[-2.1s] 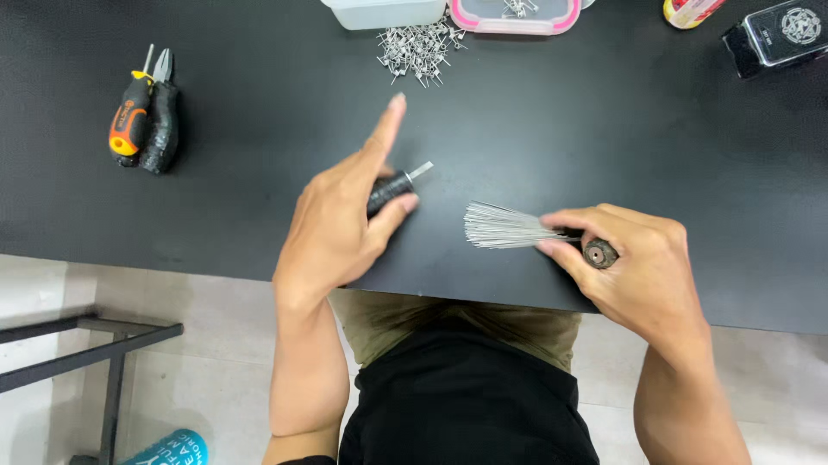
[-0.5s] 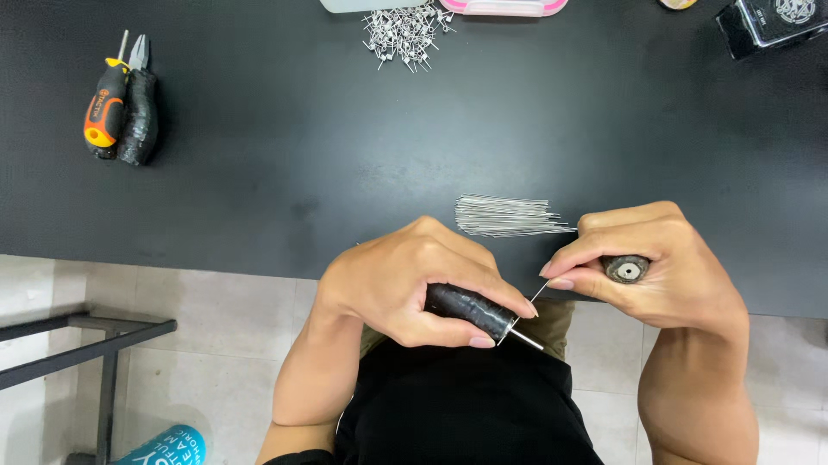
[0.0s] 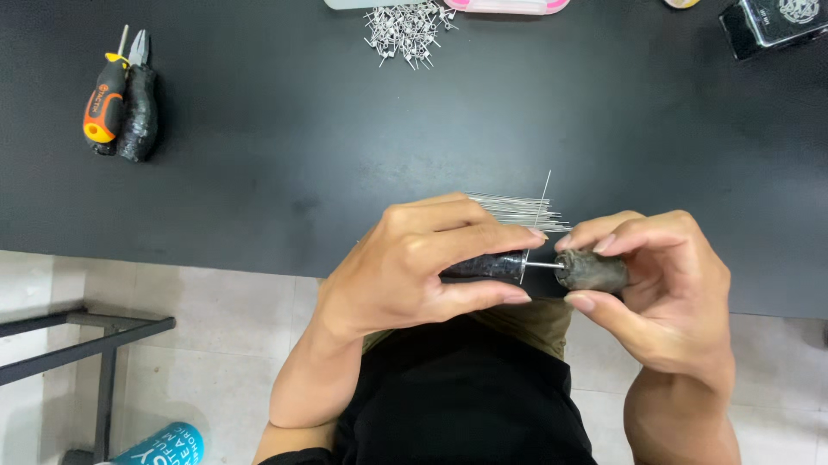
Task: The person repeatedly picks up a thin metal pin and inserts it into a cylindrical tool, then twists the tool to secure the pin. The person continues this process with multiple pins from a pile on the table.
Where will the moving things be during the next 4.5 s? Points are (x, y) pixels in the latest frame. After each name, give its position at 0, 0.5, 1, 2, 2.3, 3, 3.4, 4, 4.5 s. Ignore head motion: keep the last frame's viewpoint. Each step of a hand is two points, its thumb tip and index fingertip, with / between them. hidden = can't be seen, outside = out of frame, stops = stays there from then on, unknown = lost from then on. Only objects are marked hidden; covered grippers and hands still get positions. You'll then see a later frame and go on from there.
black-handled tool with metal rod: (489, 266) (492, 265) (500, 272) (509, 266) (505, 262) (502, 260) (486, 264) (457, 242) (375, 168)
gray-brown cylindrical twisting tool: (591, 270) (570, 267) (568, 276) (562, 254) (557, 248) (550, 253) (622, 237) (614, 234) (597, 238)
thin metal pin: (538, 217) (535, 219) (533, 250) (528, 284) (520, 260) (520, 258) (520, 260) (492, 239) hidden
left hand: (529, 296)/(533, 235) (524, 282)/(534, 237) (527, 295)/(529, 249) (510, 277)/(534, 229) (506, 271)/(531, 230) (498, 274)/(540, 178) (515, 293)/(523, 198) (481, 255)/(487, 229) (390, 181)/(369, 67)
right hand: (570, 298)/(613, 254) (563, 287)/(584, 270) (560, 304)/(588, 259) (578, 259)/(552, 211) (599, 224)/(540, 241) (573, 226)/(594, 281) (601, 251)/(639, 210) (569, 209)/(574, 214) (536, 239)/(549, 197)

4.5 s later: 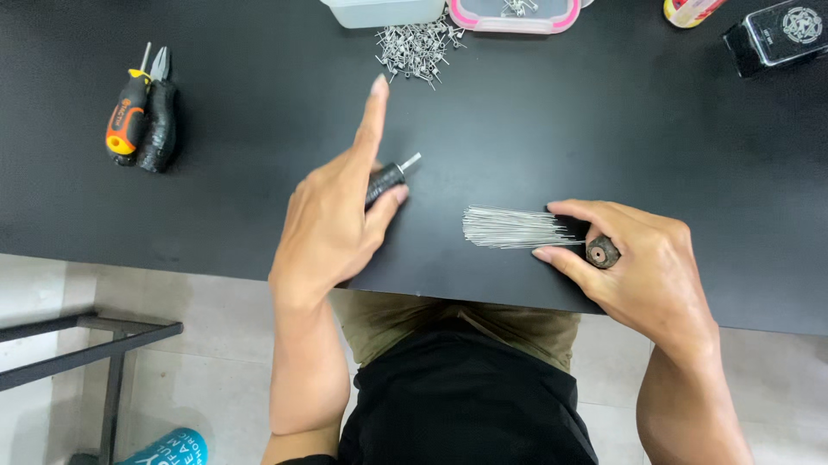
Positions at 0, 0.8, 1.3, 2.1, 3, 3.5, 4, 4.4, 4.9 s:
black-handled tool with metal rod: (384, 181) (449, 277) (476, 305) (474, 310) (485, 278) (491, 281) (520, 296) (514, 288) (510, 281)
gray-brown cylindrical twisting tool: (602, 252) (694, 265) (638, 274) (627, 277) (571, 281) (566, 284) (574, 292) (566, 280) (558, 267)
thin metal pin: hidden (571, 277) (534, 308) (526, 315) (531, 237) (525, 243) (550, 331) (540, 318) (522, 277)
left hand: (398, 193)/(380, 86) (477, 305)/(510, 262) (497, 337)/(542, 283) (498, 344)/(532, 313) (518, 298)/(529, 254) (524, 301)/(529, 255) (528, 313)/(553, 260) (521, 304)/(552, 223) (503, 289)/(532, 253)
right hand: (541, 252)/(554, 211) (600, 257)/(613, 257) (561, 279)/(561, 279) (555, 283)/(553, 285) (559, 303)/(579, 295) (557, 301)/(593, 280) (563, 320)/(576, 270) (559, 302)/(560, 267) (602, 234)/(589, 294)

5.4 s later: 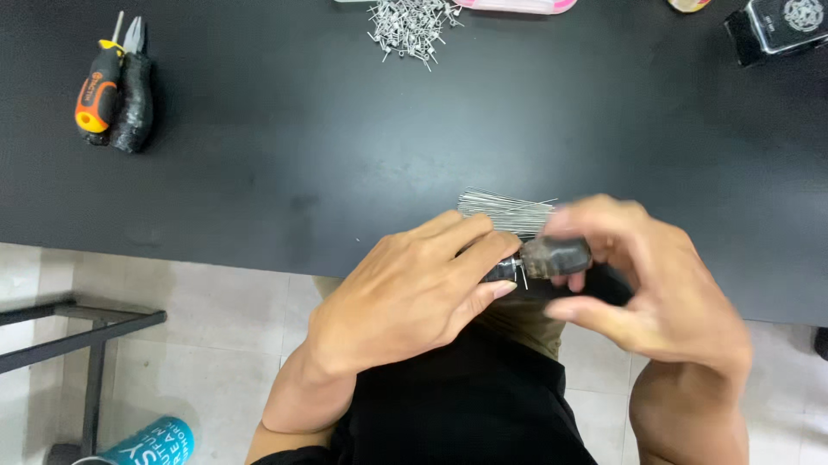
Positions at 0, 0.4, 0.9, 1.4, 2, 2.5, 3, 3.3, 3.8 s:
black-handled tool with metal rod: (502, 270) (500, 270) (474, 261) (428, 217) (351, 170) (380, 226) (503, 288) (499, 278) (477, 255)
gray-brown cylindrical twisting tool: (556, 257) (548, 262) (635, 231) (620, 233) (588, 242) (643, 252) (557, 284) (573, 274) (605, 238)
thin metal pin: (523, 271) (519, 264) (509, 260) hidden hidden hidden hidden hidden hidden
left hand: (508, 285)/(506, 252) (504, 284)/(536, 203) (500, 282)/(516, 226) (449, 232)/(457, 206) (372, 168)/(367, 133) (400, 234)/(406, 234) (534, 307)/(530, 288) (529, 292)/(508, 287) (507, 271)/(501, 250)
right hand: (553, 315)/(557, 226) (568, 245)/(588, 287) (588, 208)/(604, 203) (580, 207)/(582, 204) (531, 226)/(542, 222) (599, 207)/(610, 197) (507, 282)/(589, 173) (548, 261)/(608, 165) (566, 208)/(566, 193)

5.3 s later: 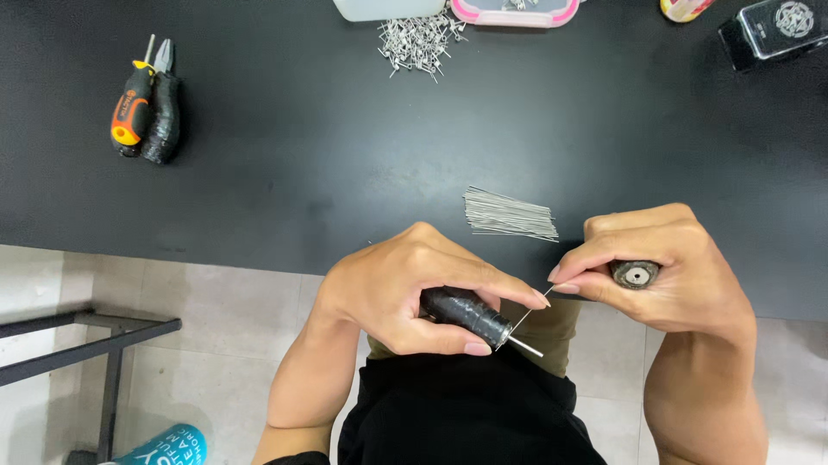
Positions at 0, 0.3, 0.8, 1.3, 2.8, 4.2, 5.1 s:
black-handled tool with metal rod: (467, 313) (468, 316) (471, 287) (478, 279) (515, 283) (479, 277) (377, 165)
gray-brown cylindrical twisting tool: (634, 273) (631, 273) (582, 270) (576, 284) (565, 270) (617, 251) (596, 244)
thin metal pin: (525, 316) (525, 315) (522, 263) (524, 235) (530, 297) (512, 272) hidden
left hand: (492, 346)/(535, 303) (490, 349)/(527, 318) (506, 322)/(524, 265) (512, 300)/(524, 253) (516, 296)/(538, 251) (508, 307)/(518, 212) (390, 175)/(380, 81)
right hand: (558, 279)/(558, 282) (555, 278)/(556, 281) (610, 272)/(598, 259) (561, 306)/(587, 295) (609, 275)/(547, 237) (601, 266)/(637, 231) (536, 245)/(553, 199)

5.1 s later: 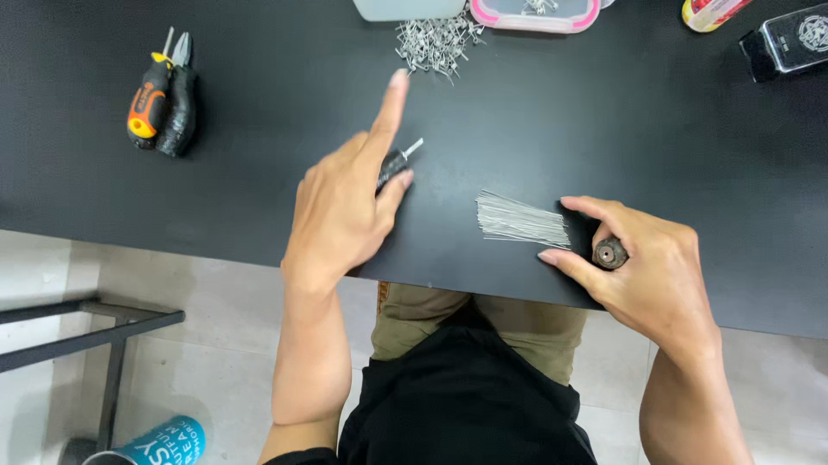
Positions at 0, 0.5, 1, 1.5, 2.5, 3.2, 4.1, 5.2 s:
black-handled tool with metal rod: (392, 167) (432, 237) (479, 318) (481, 321) (493, 294) (506, 301) (500, 281) (515, 283)
gray-brown cylindrical twisting tool: (609, 253) (663, 251) (653, 284) (650, 285) (572, 300) (571, 307) (572, 286) (565, 280)
thin metal pin: hidden (564, 226) (539, 323) (539, 321) (546, 243) (530, 263) (526, 254) (535, 279)
left hand: (404, 176)/(399, 82) (470, 261)/(484, 218) (500, 351)/(551, 303) (504, 353)/(538, 323) (527, 312)/(541, 265) (528, 327)/(534, 278) (525, 295)/(558, 273) (516, 305)/(558, 211)
right hand: (548, 252)/(567, 206) (590, 223)/(592, 227) (578, 287)/(575, 286) (573, 287)/(573, 287) (566, 319)/(586, 308) (558, 338)/(587, 288) (620, 259)/(600, 320) (591, 258)/(615, 301)

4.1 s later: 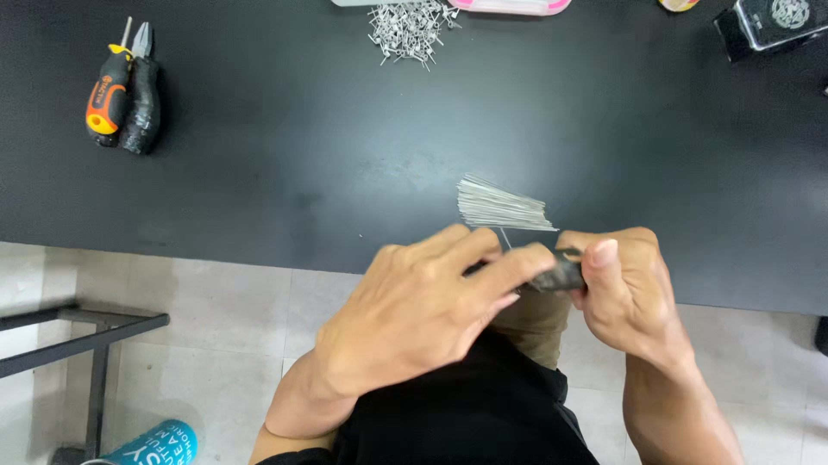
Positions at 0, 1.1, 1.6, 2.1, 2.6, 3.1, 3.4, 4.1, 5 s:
black-handled tool with metal rod: (481, 270) (497, 272) (479, 272) (467, 265) (467, 204) (443, 213) (437, 219) (461, 294) (474, 302)
gray-brown cylindrical twisting tool: (554, 273) (546, 266) (623, 231) (609, 230) (605, 233) (591, 235) (597, 231) (659, 265) (616, 244)
thin metal pin: (507, 242) (517, 267) (511, 267) (503, 261) hidden hidden hidden hidden hidden
thin metal pin: hidden hidden hidden hidden hidden hidden hidden (534, 314) (534, 275)
left hand: (507, 284)/(539, 260) (499, 294)/(537, 196) (504, 298)/(517, 207) (490, 275)/(497, 250) (481, 205)/(502, 181) (466, 226)/(483, 146) (468, 235)/(482, 180) (480, 323)/(534, 266) (503, 322)/(531, 289)
right hand: (600, 243)/(583, 305) (571, 243)/(597, 285) (594, 234)/(619, 208) (566, 203)/(577, 210) (562, 206)/(573, 217) (542, 208)/(538, 212) (550, 204)/(545, 209) (578, 283)/(579, 278) (582, 272)/(585, 212)

